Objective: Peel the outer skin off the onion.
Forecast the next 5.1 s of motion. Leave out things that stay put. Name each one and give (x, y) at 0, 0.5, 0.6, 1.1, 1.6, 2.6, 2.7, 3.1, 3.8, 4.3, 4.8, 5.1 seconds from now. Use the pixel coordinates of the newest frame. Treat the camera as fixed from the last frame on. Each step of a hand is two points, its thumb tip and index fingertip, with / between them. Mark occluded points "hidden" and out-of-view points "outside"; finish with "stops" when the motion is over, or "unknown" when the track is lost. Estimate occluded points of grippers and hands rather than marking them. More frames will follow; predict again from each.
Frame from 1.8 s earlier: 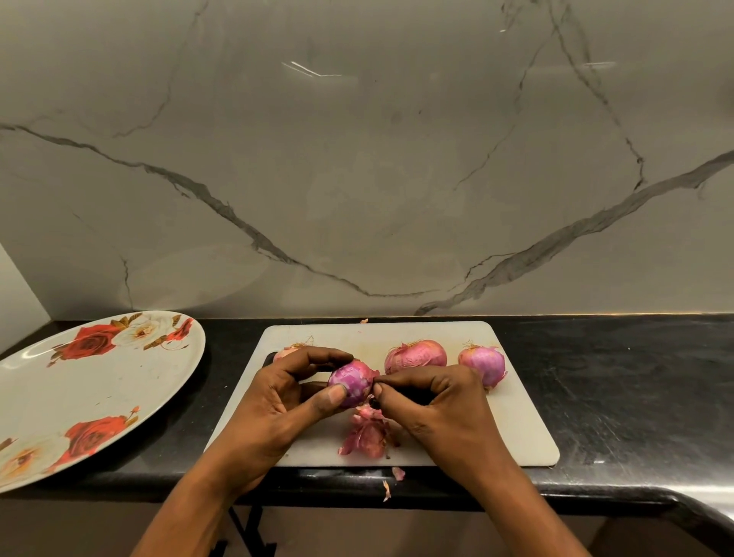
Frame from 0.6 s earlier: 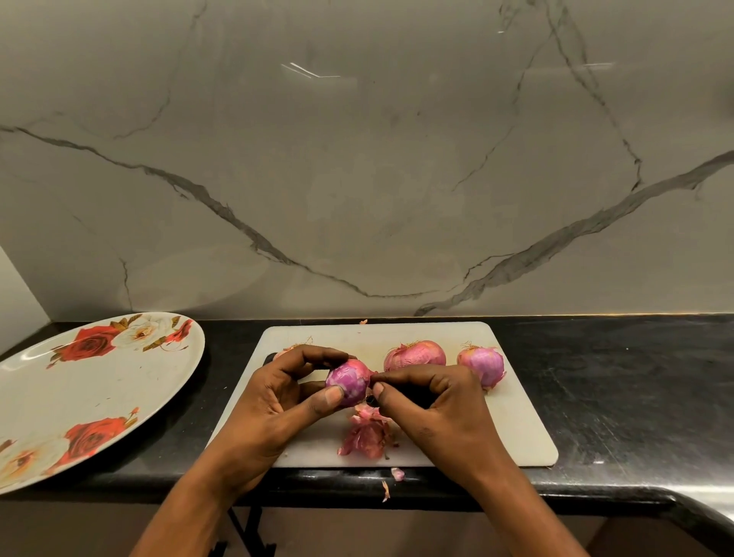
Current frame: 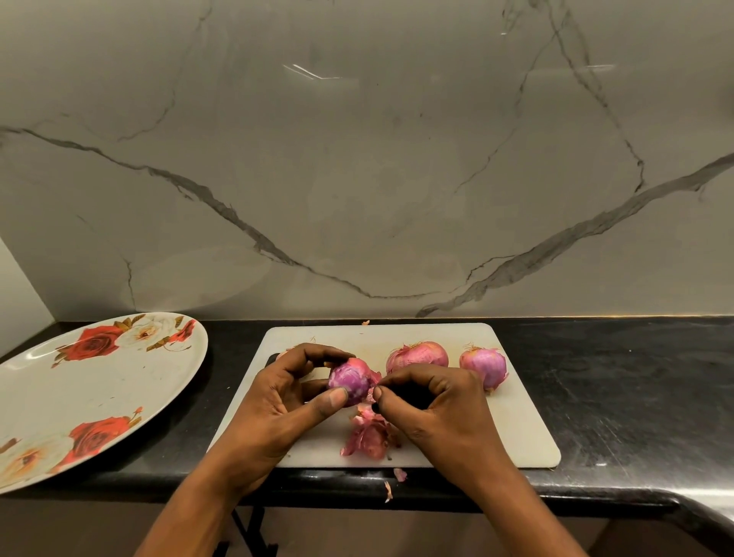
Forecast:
small red onion: (351, 380) (346, 376) (350, 378) (354, 382) (347, 380) (350, 387) (352, 388) (353, 383) (357, 390) stops
left hand: (348, 396)/(347, 355) (339, 382)/(342, 350) (343, 387)/(345, 352) (346, 398)/(350, 359) (340, 400)/(338, 345) (348, 409)/(352, 361) (348, 413)/(353, 364) (351, 420)/(345, 358) (353, 415)/(356, 361) stops
right hand: (382, 391)/(376, 391) (386, 386)/(382, 376) (383, 388)/(379, 373) (384, 388)/(378, 386) (389, 388)/(381, 372) (377, 396)/(372, 375) (374, 398)/(373, 366) (371, 406)/(368, 361) (373, 395)/(369, 367) (382, 386)/(369, 375) (372, 401)/(369, 374) (388, 394)/(374, 378)

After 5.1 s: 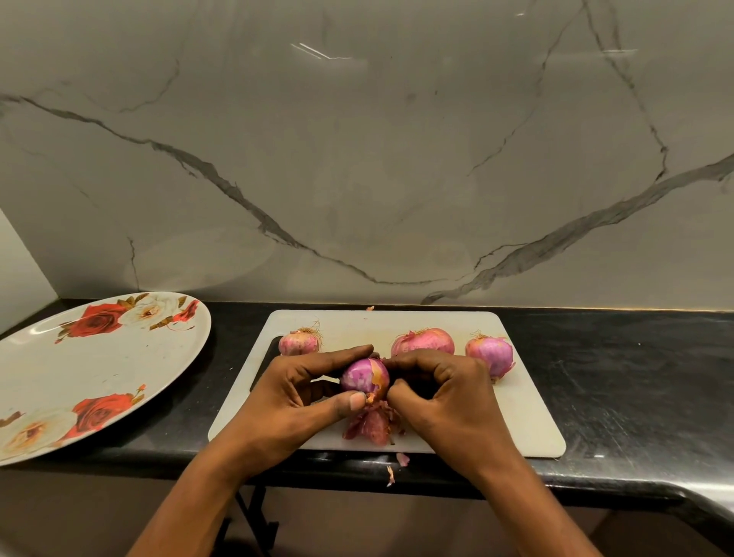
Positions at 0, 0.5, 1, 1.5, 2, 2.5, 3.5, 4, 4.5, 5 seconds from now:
small red onion: (365, 378) (361, 372) (357, 365) (360, 373) (351, 361) (359, 367) (362, 379) (363, 372) stops
left hand: (355, 398)/(365, 349) (354, 394)/(361, 345) (356, 396)/(355, 338) (363, 405)/(359, 345) (343, 377)/(349, 336) (352, 388)/(361, 338) (355, 394)/(368, 348) (353, 390)/(362, 342) (354, 391)/(361, 346) (348, 385)/(360, 342)
right hand: (393, 379)/(379, 363) (382, 382)/(375, 354) (385, 372)/(385, 375) (383, 382)/(383, 391) (391, 371)/(389, 374) (381, 373)/(379, 342) (376, 374)/(369, 372) (387, 370)/(382, 353) (391, 367)/(381, 357) (404, 358)/(394, 350)

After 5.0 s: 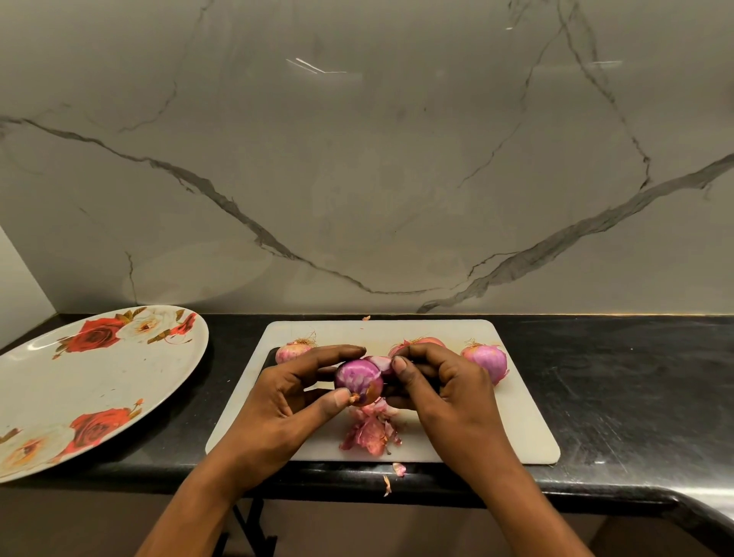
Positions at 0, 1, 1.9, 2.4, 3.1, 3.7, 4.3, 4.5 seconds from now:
left hand: (344, 396)/(355, 353) (351, 402)/(361, 359) (348, 408)/(353, 355) (355, 412)/(356, 355) (363, 424)/(360, 367) (359, 423)/(364, 369) (356, 416)/(354, 363) (359, 419)/(353, 367)
right hand: (398, 368)/(389, 360) (391, 369)/(376, 361) (395, 371)/(388, 370) (392, 375)/(379, 368) (381, 384)/(370, 366) (370, 391)/(364, 373) (374, 393)/(373, 366) (380, 388)/(376, 368)

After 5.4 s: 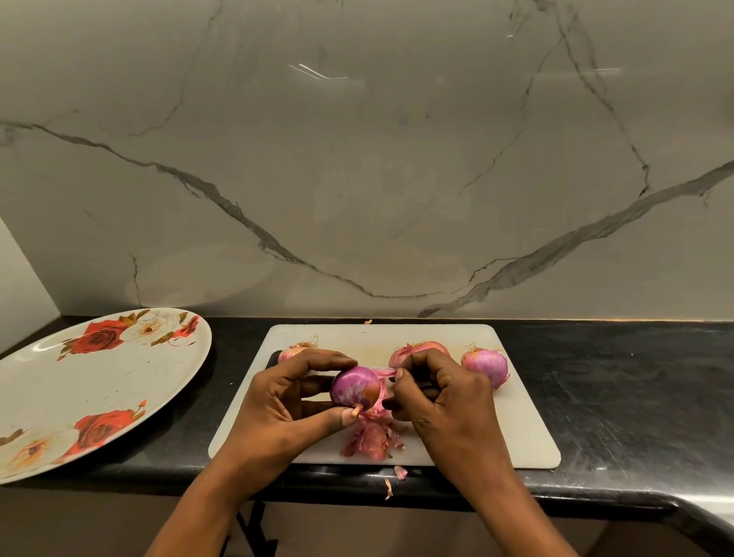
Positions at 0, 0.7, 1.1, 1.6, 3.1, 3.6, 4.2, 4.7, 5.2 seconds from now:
small red onion: (356, 388) (353, 380) (350, 387) (343, 378) (357, 397) (357, 397) (352, 389) (350, 384) (345, 377)
left hand: (353, 418)/(352, 366) (338, 385)/(351, 347) (338, 394)/(349, 356) (338, 396)/(337, 344) (360, 420)/(358, 370) (359, 421)/(359, 371) (359, 412)/(352, 360) (357, 413)/(352, 358) (351, 408)/(344, 352)
right hand: (399, 372)/(395, 379) (386, 388)/(378, 356) (387, 384)/(374, 370) (389, 386)/(379, 358) (382, 394)/(376, 385) (374, 401)/(374, 386) (377, 394)/(375, 376) (390, 383)/(389, 379) (392, 386)/(387, 366)

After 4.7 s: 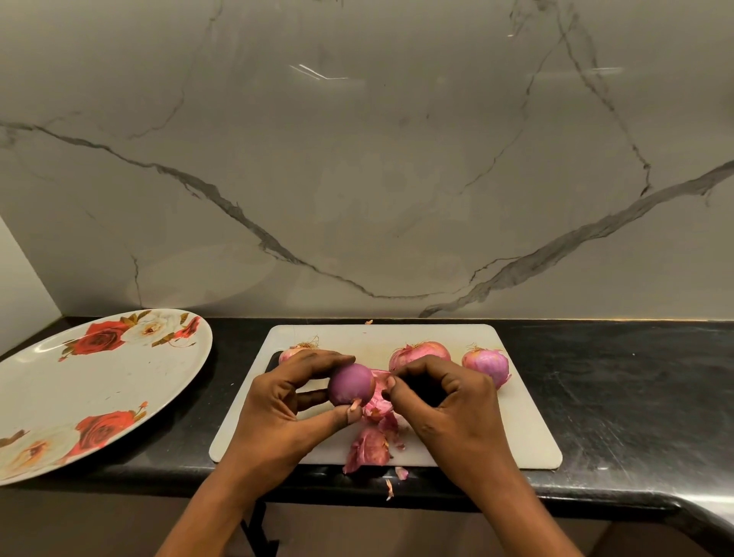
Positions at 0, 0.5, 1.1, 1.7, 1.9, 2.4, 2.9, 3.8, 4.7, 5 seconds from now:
small red onion: (351, 385) (345, 377) (353, 395) (354, 397) (355, 400) (350, 394) (352, 396) (355, 368) (341, 360) (343, 363)
left hand: (358, 414)/(353, 359) (352, 409)/(345, 352) (358, 419)/(356, 367) (361, 421)/(359, 370) (363, 422)/(360, 371) (362, 418)/(353, 364) (364, 420)/(353, 369) (370, 391)/(358, 341) (355, 380)/(339, 335) (355, 382)/(341, 339)
right hand: (391, 384)/(390, 380) (393, 386)/(388, 367) (375, 397)/(366, 372) (377, 392)/(368, 382) (379, 391)/(367, 385) (378, 396)/(372, 377) (384, 390)/(375, 383) (379, 374)/(374, 354) (393, 399)/(385, 377) (389, 477)/(377, 414)

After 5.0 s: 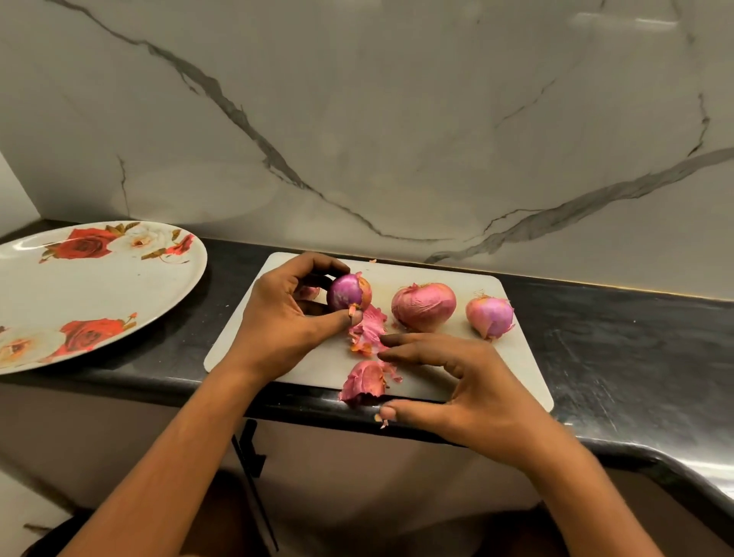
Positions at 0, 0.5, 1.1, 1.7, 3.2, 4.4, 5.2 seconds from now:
clump of pink onion skins: (366, 381) (363, 351) stops
left hand: (360, 314)/(349, 269) (361, 317)/(349, 271) (358, 323)/(360, 277) (357, 326)/(356, 283) (359, 321)/(346, 275) (360, 319)/(347, 278) (358, 322)/(364, 274)
right hand: (388, 407)/(381, 347) (381, 345)/(372, 330) (370, 306)/(375, 279) (381, 296)/(379, 288) (385, 302)/(385, 285) (387, 303)/(387, 300) (372, 302)/(373, 271)

